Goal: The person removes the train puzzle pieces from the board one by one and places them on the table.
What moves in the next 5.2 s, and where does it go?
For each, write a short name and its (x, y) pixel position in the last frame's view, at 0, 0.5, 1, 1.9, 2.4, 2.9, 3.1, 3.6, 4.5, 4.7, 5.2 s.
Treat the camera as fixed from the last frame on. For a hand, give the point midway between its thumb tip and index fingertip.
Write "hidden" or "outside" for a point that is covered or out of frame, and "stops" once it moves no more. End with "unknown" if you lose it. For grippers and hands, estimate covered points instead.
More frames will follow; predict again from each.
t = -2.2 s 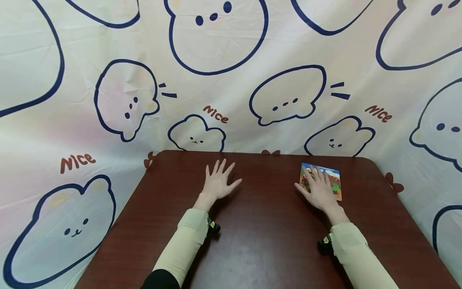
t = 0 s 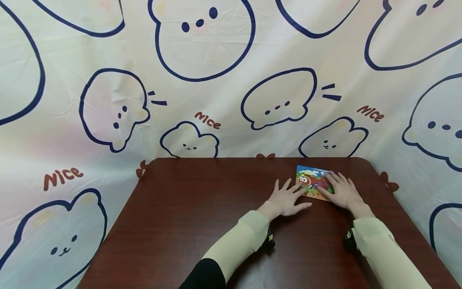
train puzzle board: (316, 183) (315, 184) (310, 185) (294, 190) (282, 189) (270, 189) (266, 189) (257, 188) (254, 189) (254, 189) (251, 190)
left hand: (305, 196) (303, 199) (297, 202) (279, 210) (270, 209) (258, 210) (254, 210) (245, 210) unknown
right hand: (317, 181) (317, 184) (312, 187) (295, 192) (284, 190) (271, 190) (266, 190) (258, 189) unknown

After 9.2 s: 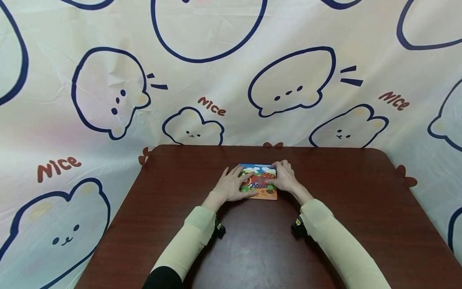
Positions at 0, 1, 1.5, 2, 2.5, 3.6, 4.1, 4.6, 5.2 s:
train puzzle board: (258, 181) (258, 181) (258, 181) (258, 181) (258, 181) hidden (251, 183) (246, 184) (243, 184)
puzzle piece with cloud and red-brown tab: (269, 173) (268, 173) (269, 173) (269, 173) (273, 172) (293, 171) (299, 173) stops
right hand: (263, 174) (260, 173) (261, 173) (260, 172) (265, 173) (290, 169) (297, 171) stops

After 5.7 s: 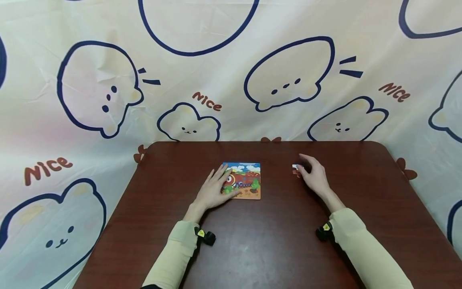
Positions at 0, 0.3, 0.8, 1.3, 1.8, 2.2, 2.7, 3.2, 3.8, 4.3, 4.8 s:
blue sky puzzle piece with side tabs: (242, 171) (242, 171) (242, 171) (242, 171) (241, 170) (242, 169) (241, 166) (241, 167) (243, 164) (252, 163) (268, 162)
right hand: (293, 160) (271, 161) (246, 164) (243, 166) (239, 170) (239, 169) (237, 166) (237, 167) (240, 164) (250, 162) (266, 161)

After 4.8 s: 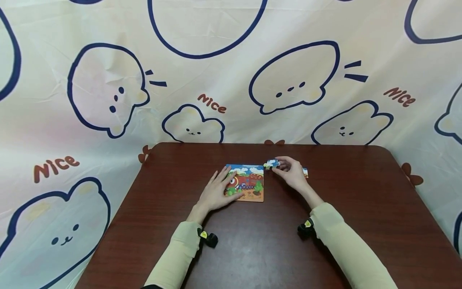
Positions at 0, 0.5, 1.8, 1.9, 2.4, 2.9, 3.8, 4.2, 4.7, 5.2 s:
blue sky puzzle piece with side tabs: (271, 165) (282, 167) (285, 171) stops
right hand: (270, 164) (281, 166) (284, 171) (285, 171) (284, 162) (259, 162) (238, 170) (233, 171) stops

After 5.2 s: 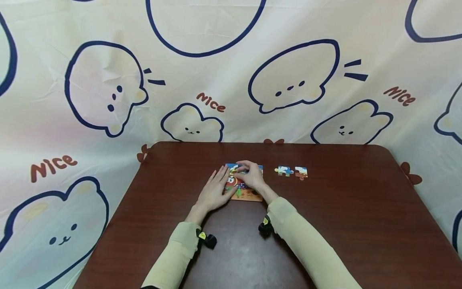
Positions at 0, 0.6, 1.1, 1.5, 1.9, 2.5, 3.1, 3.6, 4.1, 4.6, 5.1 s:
blue and yellow corner puzzle piece: (235, 170) (235, 169) (247, 167) (256, 167) (267, 167) (271, 169) stops
right hand: (230, 168) (233, 167) (246, 164) (254, 165) (265, 165) (270, 167) (270, 168) (264, 170) (254, 178) (250, 180) (246, 180)

